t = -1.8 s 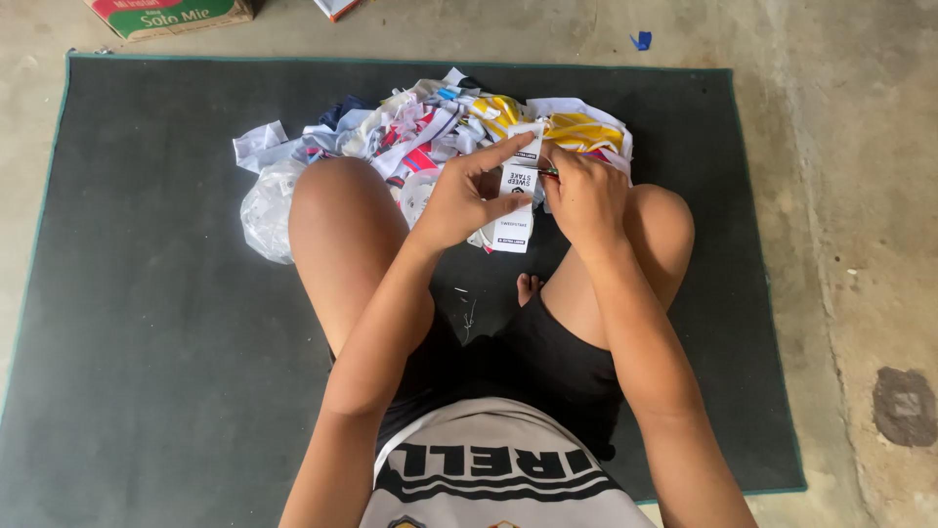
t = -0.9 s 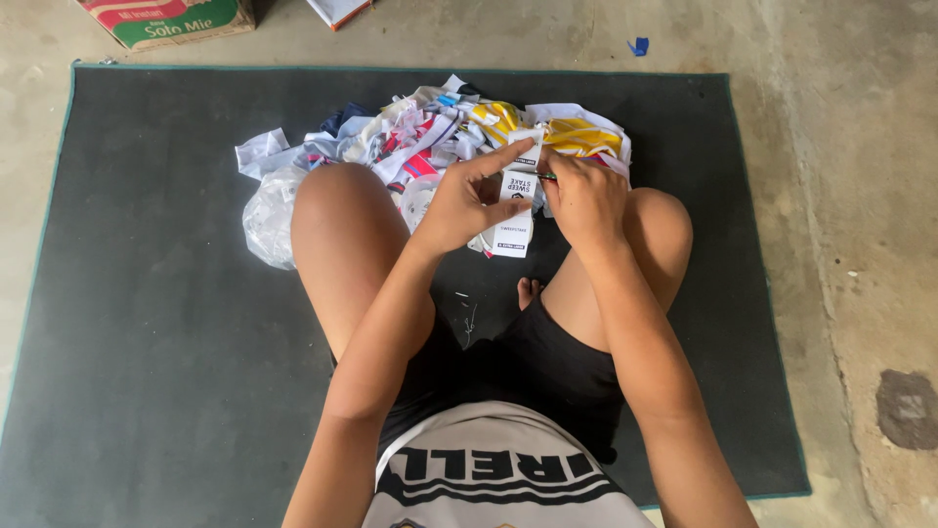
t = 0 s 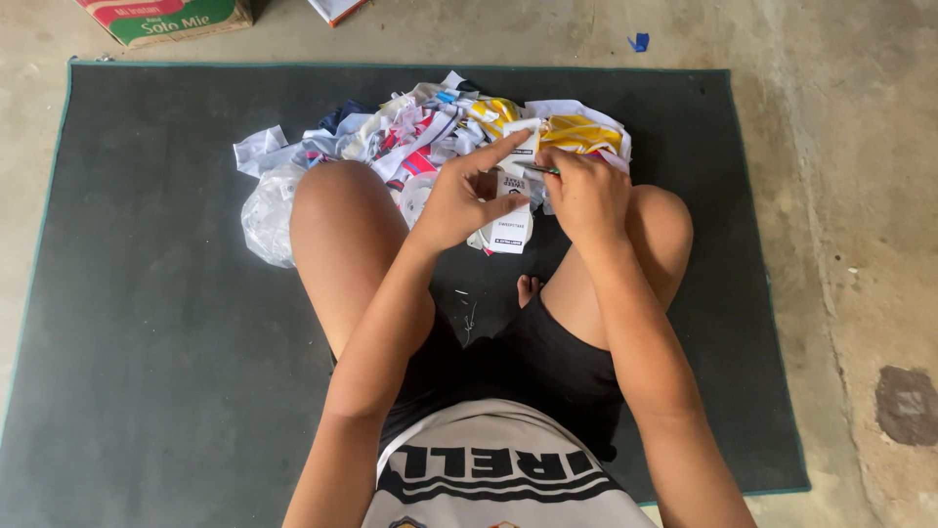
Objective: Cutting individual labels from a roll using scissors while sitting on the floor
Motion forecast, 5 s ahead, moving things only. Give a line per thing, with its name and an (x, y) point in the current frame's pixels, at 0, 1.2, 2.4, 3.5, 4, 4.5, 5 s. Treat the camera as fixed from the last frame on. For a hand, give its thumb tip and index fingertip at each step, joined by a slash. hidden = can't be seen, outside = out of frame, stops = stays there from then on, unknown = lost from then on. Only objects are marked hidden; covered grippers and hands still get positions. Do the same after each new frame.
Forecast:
red and green thread snips: (542, 169) (576, 149) (588, 161) (578, 143) (573, 155) (537, 157) (533, 164)
white printed label strip: (520, 145) (516, 163) (538, 166) (499, 147) (504, 154) stops
cut white label: (511, 216) (427, 185) hidden hidden hidden hidden hidden
left hand: (520, 202)/(523, 141) (437, 183)/(421, 176) (510, 155)/(526, 121) (508, 168)/(502, 109) (508, 157)/(511, 119) (509, 179)/(507, 119) (512, 178)/(511, 123)
right hand: (548, 169)/(543, 160) (543, 146)/(531, 149) (561, 147)/(547, 147) (545, 139)/(554, 162) (536, 145)/(559, 149) (534, 154)/(541, 151) (535, 156)/(530, 150)

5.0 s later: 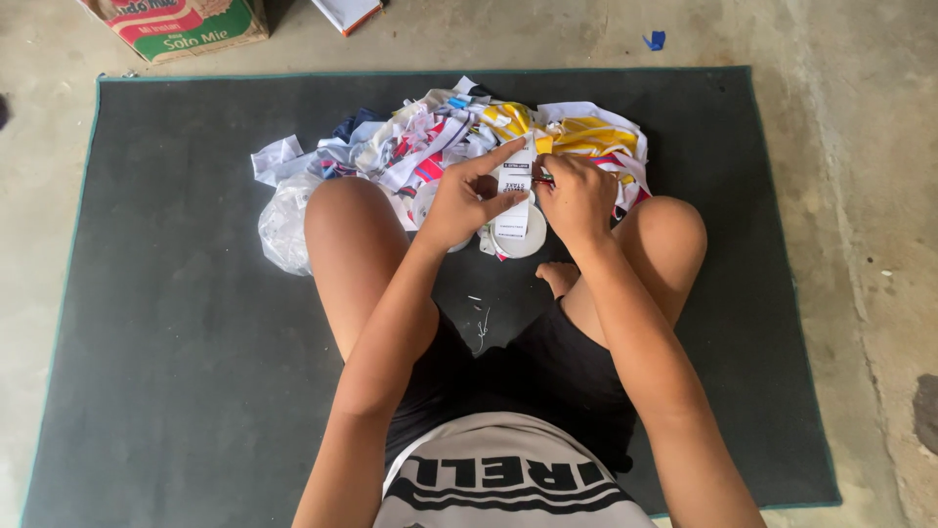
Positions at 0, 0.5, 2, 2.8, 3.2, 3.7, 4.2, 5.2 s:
red and green thread snips: (544, 180) (543, 178) (538, 180) (533, 182) (531, 182) (524, 180) (570, 165) (602, 140)
white printed label strip: (514, 179) (514, 180) (514, 167) (514, 166) (514, 165) (516, 158) (513, 153) (534, 163)
cut white label: hidden hidden hidden hidden hidden (507, 220) (504, 216) (485, 213)
left hand: (522, 196)/(520, 142) (522, 195)/(520, 141) (520, 199)/(520, 142) (519, 200)/(521, 144) (518, 201)/(521, 147) (518, 202)/(519, 141) (515, 198)/(513, 134) (486, 198)/(488, 156)
right hand: (546, 172)/(541, 167) (548, 171)/(541, 172) (543, 174)/(540, 175) (543, 176)/(539, 178) (541, 176)/(538, 177) (538, 185)/(535, 177) (542, 149)/(542, 180) (565, 134)/(539, 131)

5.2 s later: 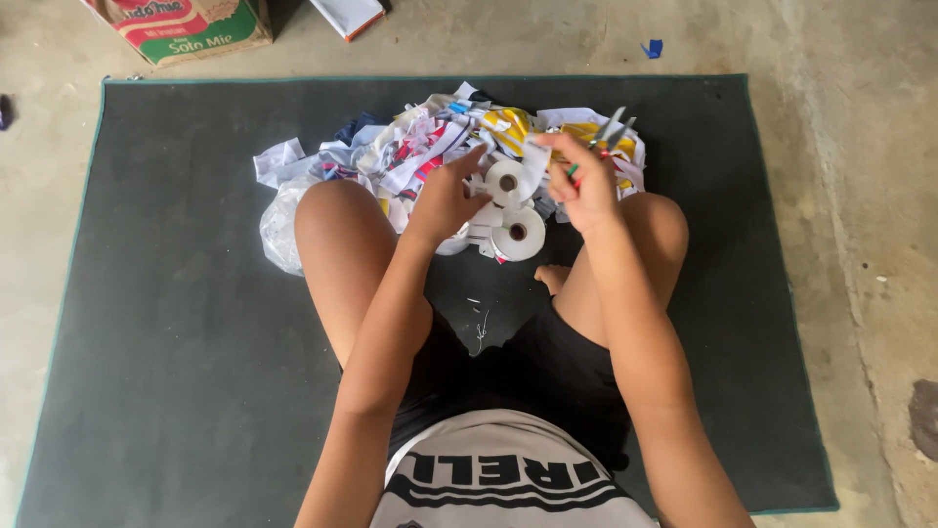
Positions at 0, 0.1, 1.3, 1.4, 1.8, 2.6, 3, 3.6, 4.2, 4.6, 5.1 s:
red and green thread snips: (601, 142) (611, 142) (687, 195) (694, 206) (702, 203) (631, 177) (571, 197) (503, 278) (491, 305) (503, 267) (632, 187)
white printed label strip: (533, 164) (540, 164) (617, 131) (624, 139) (630, 136) (572, 145) (531, 153) (472, 168) (454, 189) (472, 220) (544, 191)
cut white label: (485, 214) (471, 217) (443, 212) (451, 214) (428, 210) hidden hidden hidden hidden hidden hidden
left hand: (487, 199)/(489, 158) (478, 200)/(479, 163) (435, 209)/(432, 204) (448, 208)/(442, 204) (437, 213)/(420, 215) (562, 112)/(567, 80) (522, 92)/(522, 77) (452, 60)/(438, 13) (473, 80)/(448, 16) (528, 135)/(547, 88) (526, 139)/(499, 89)
right hand: (565, 136)/(539, 133) (574, 132)/(550, 129) (673, 175)/(649, 163) (668, 188)/(666, 139) (677, 183)/(670, 131) (603, 159)/(567, 154) (539, 196)/(522, 209) (488, 288)/(512, 306) (483, 326)/(516, 310) (487, 283)/(492, 292) (591, 188)/(566, 177)

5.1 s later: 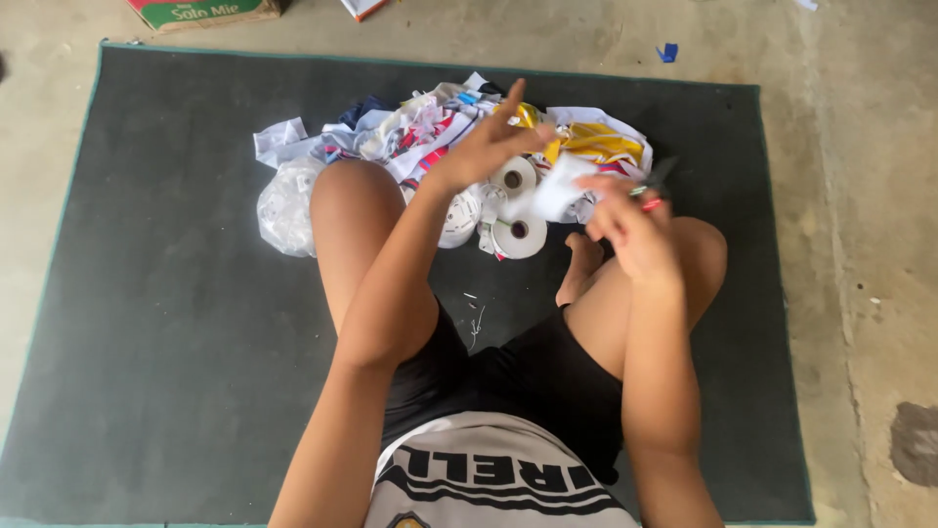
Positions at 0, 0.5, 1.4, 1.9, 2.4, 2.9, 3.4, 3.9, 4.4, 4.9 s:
red and green thread snips: (649, 191) (612, 182) (618, 120) (587, 156) (567, 167) (561, 167) stops
white printed label strip: (557, 188) (539, 182) (515, 158) (532, 167) (528, 165) (532, 172) (535, 176) (530, 167) stops
left hand: (542, 132)/(516, 77) (550, 150)/(542, 126) (528, 164)/(525, 93) (544, 181)/(544, 115) (539, 177)/(541, 115) (541, 187)/(548, 128) (542, 193)/(554, 135) (538, 191)/(547, 131) stops
right hand: (607, 188)/(581, 176) (567, 187)/(552, 180) (603, 126)/(605, 122) (603, 149)/(586, 172) (576, 153)/(568, 175) (577, 153)/(563, 171) (562, 158)/(561, 175) stops

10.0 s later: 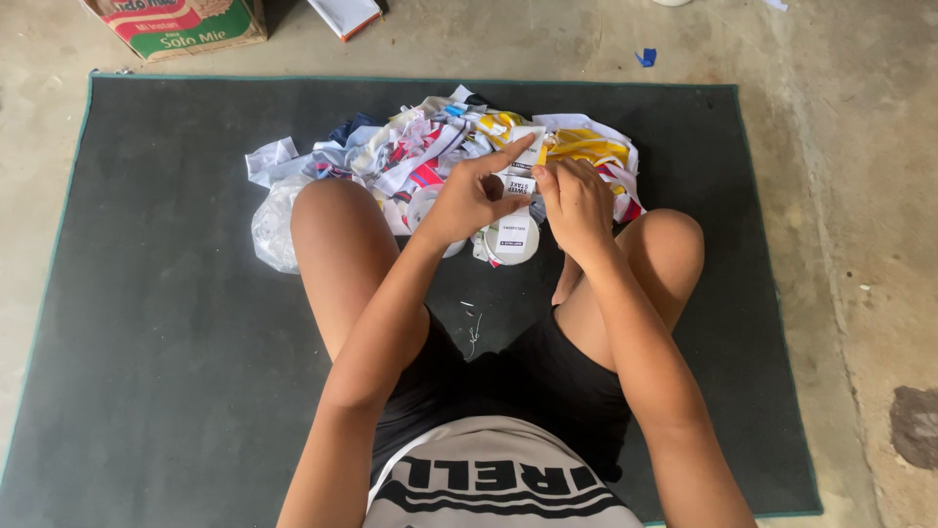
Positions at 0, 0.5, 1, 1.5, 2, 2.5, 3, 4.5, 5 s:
red and green thread snips: (529, 176) (530, 175) (573, 171) (606, 157) (658, 158) (670, 163) (637, 172) (565, 172) (555, 175)
white printed label strip: (522, 155) (522, 147) (519, 148) (545, 157) (570, 145) (576, 147) (566, 156) (507, 168) (516, 183)
cut white label: hidden (510, 216) (508, 217) (501, 206) (430, 215) (423, 208) hidden hidden hidden
left hand: (524, 203)/(530, 146) (521, 203)/(525, 141) (521, 203)/(524, 139) (511, 182)/(501, 132) (429, 212)/(427, 208) (433, 214)/(410, 207) (540, 112)/(527, 114) (515, 175)/(514, 128) (526, 196)/(534, 130)
right hand: (532, 168)/(545, 187) (535, 166)/(547, 187) (567, 158)/(544, 167) (614, 138)/(574, 132) (685, 138)/(634, 115) (696, 152)/(638, 117) (639, 168)/(608, 126) (585, 152)/(564, 177) (561, 166)/(557, 190)

